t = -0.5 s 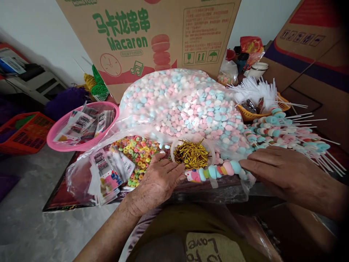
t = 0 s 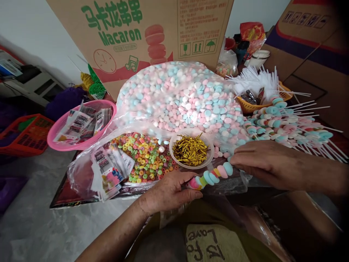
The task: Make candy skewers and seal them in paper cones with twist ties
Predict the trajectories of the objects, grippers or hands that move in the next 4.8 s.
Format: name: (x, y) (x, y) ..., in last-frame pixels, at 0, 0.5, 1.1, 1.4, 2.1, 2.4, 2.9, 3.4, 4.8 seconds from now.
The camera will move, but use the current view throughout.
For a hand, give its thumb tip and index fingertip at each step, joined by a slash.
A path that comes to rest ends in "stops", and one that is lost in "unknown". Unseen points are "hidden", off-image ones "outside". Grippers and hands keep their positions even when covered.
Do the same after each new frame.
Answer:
pastel marshmallow candy skewer: (212, 169) (205, 174) (198, 176) (192, 188) (193, 179) (194, 172) (196, 165) (191, 172) (177, 170)
printed clear candy wrapper: (188, 186) (181, 187) (182, 179) (179, 179) (172, 180) (171, 175) (172, 175) (174, 184) (175, 174)
left hand: (202, 195)/(203, 188) (196, 204)/(196, 171) (183, 182)/(182, 174) (191, 191)/(199, 172) (179, 191)/(177, 184) (168, 172)/(166, 173) (184, 183)/(174, 174) (187, 206)/(186, 191) (171, 170)/(172, 175)

